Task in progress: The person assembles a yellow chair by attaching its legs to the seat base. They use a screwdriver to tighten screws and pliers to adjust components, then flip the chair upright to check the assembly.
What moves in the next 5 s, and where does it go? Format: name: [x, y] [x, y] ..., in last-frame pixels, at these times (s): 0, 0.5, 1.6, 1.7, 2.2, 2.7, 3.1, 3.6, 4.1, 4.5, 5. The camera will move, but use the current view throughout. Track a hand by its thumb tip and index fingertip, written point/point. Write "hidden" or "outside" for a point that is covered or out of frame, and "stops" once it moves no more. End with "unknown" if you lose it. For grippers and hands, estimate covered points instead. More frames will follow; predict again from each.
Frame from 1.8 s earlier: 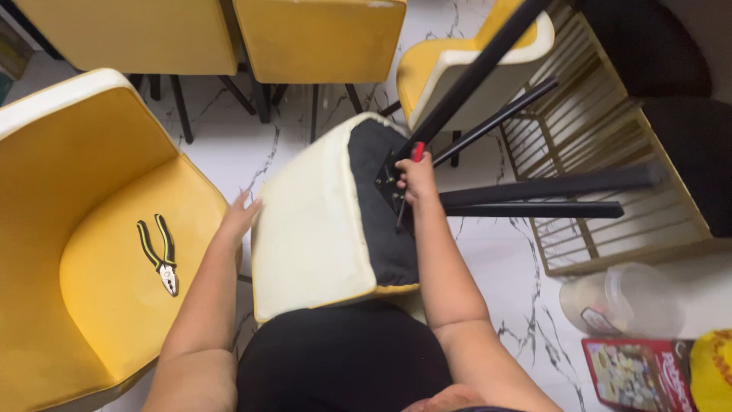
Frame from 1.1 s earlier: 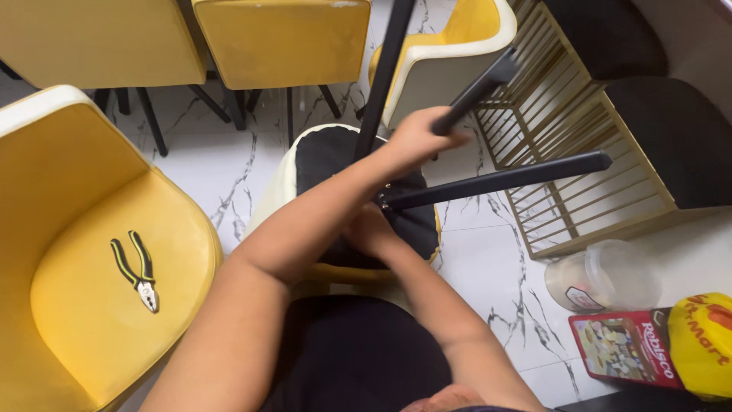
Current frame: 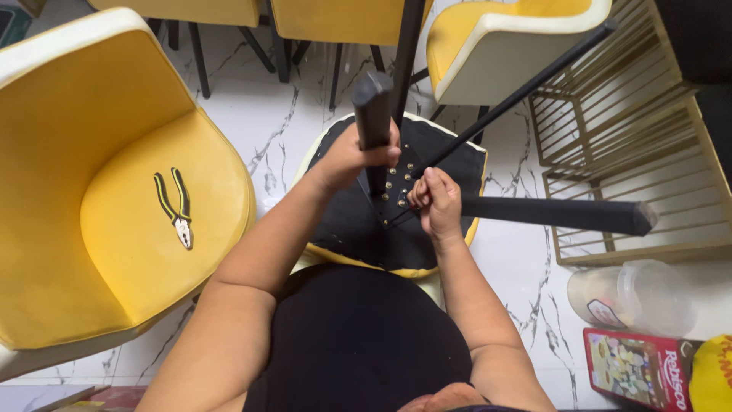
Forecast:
red-handled screwdriver: [414, 206] [415, 206] [419, 204] [420, 204] [418, 204] [414, 206] [410, 197] [409, 199] [416, 187] stops
left hand: [400, 156]/[397, 147] [362, 204]/[368, 200] [374, 210]/[391, 207] [374, 210]/[391, 206] [372, 211]/[390, 206] [371, 210]/[389, 205] [400, 216]/[404, 203] [402, 204]/[404, 206] [410, 200]/[409, 190] [409, 205]/[413, 195] [405, 208]/[411, 200]
right hand: [431, 170]/[426, 192] [428, 174]/[427, 196] [440, 165]/[436, 187] [438, 167]/[436, 189] [429, 173]/[427, 195] [422, 178]/[421, 200] [412, 171]/[416, 190] [414, 158]/[410, 170] [402, 174]/[404, 174] [414, 157]/[405, 156] [410, 159]/[404, 153]

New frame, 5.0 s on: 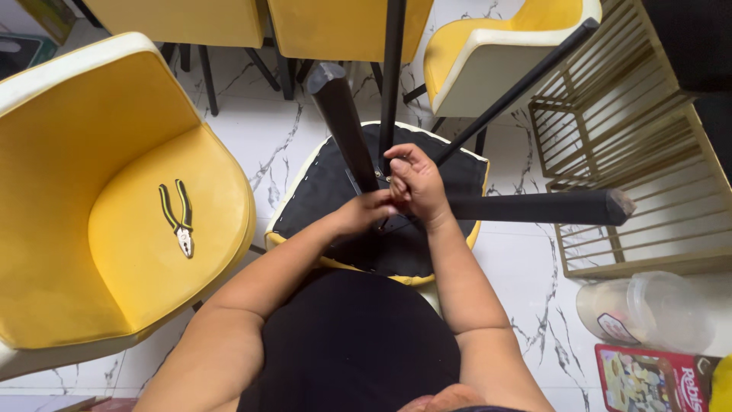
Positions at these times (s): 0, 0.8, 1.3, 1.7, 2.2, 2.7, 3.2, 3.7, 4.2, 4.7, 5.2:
left hand: [394, 214]/[401, 205] [400, 208]/[390, 194] [404, 201]/[397, 192] [398, 204]/[400, 197] [396, 207]/[403, 195] [400, 216]/[401, 202] [399, 212]/[397, 202] [399, 210]/[394, 197] [400, 207]/[394, 196] [399, 204]/[392, 192] [397, 202]/[392, 195]

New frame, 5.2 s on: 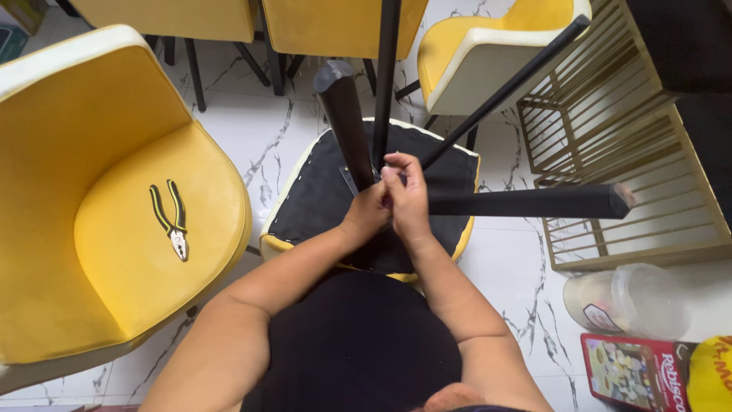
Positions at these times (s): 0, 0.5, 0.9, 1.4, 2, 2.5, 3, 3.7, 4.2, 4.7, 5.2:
yellow and cream chair with black legs: [375, 195] [375, 195] [387, 198] [383, 197] [391, 194] stops
red-handled screwdriver: [390, 199] [408, 196] [425, 194] [445, 191] [466, 188] [467, 184] [465, 183] [463, 178] [470, 177] [467, 177] [459, 173]
left hand: [396, 204]/[391, 197] [396, 209]/[393, 203] [376, 234]/[378, 225] [373, 234]/[375, 226] [455, 194]/[461, 190] [454, 189]/[459, 189] [452, 188]/[457, 189] [451, 190]/[453, 189] [459, 187]/[461, 181] stops
right hand: [388, 172]/[389, 164] [409, 170]/[418, 156] [494, 248]/[487, 242] [467, 225]/[471, 203] [487, 154]/[480, 163] [481, 143]/[475, 156] [476, 144]/[472, 155] [475, 142]/[472, 152] [491, 142]/[482, 153] [484, 144]/[472, 156] [466, 142]/[465, 148]

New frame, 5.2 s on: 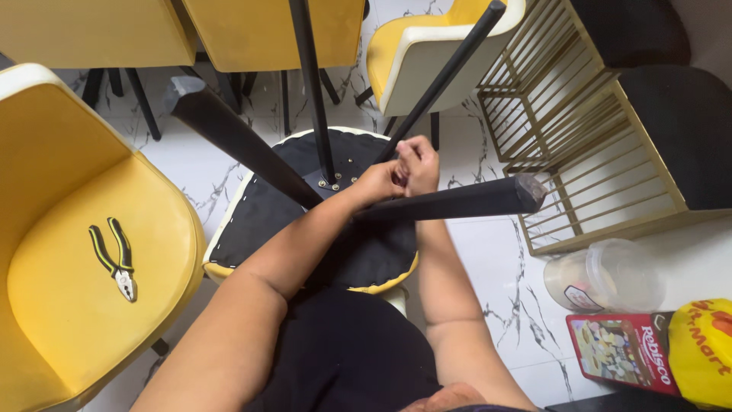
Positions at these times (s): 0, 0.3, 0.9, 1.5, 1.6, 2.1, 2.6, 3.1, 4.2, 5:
right hand: [403, 145]/[404, 152] [404, 144]/[400, 138] [393, 143]/[392, 138] [419, 140]/[423, 135] [417, 143]/[418, 144] [411, 142]/[416, 139] [414, 144]/[418, 135] [404, 141]/[408, 132] [418, 139]/[424, 130] [418, 141]/[413, 139]

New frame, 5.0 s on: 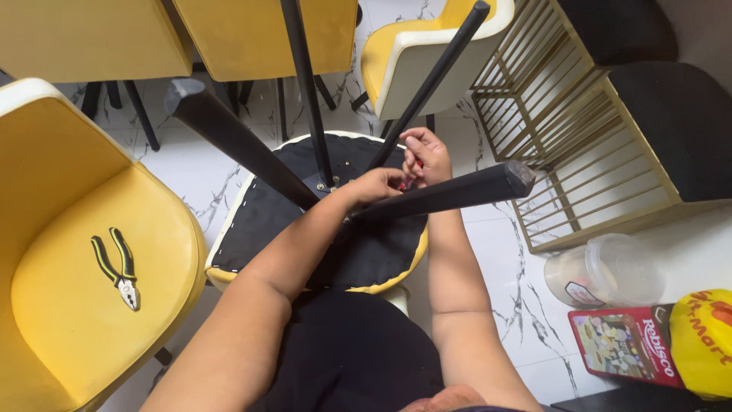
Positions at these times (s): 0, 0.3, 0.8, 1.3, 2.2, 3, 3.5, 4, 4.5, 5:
red-handled screwdriver: [408, 181] [409, 174] [405, 171] [404, 172] [411, 184] [365, 126] [353, 134] [353, 128] [349, 130] [348, 132]
left hand: [403, 196]/[411, 186] [401, 190]/[404, 186] [406, 185]/[408, 183] [404, 185]/[409, 177] [406, 191]/[408, 183] [343, 237]/[359, 218] [317, 136]/[324, 135] [355, 149]/[362, 146] stops
right hand: [411, 140]/[407, 138] [417, 144]/[424, 135] [403, 138]/[404, 129] [405, 134]/[402, 133] [420, 142]/[418, 142] [362, 91]/[361, 91] [354, 96]/[354, 96] [354, 89]/[354, 90] [344, 89]/[344, 90] [350, 95]/[345, 95]

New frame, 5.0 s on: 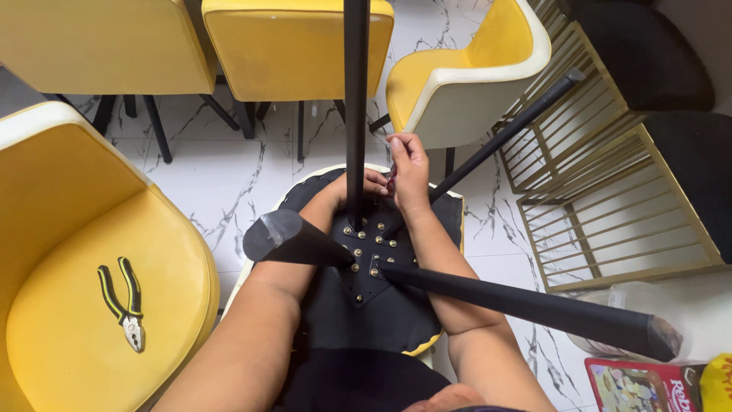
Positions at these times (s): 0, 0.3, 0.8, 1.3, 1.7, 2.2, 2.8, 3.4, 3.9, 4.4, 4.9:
right hand: [397, 141]/[391, 140] [381, 143]/[379, 157] [392, 129]/[388, 137] [393, 140]/[393, 148] [395, 135]/[396, 133] [395, 119]/[387, 121] [405, 176]/[399, 172] [393, 184]/[394, 162] [394, 176]/[392, 158] [400, 185]/[394, 172] [402, 177]/[399, 170]

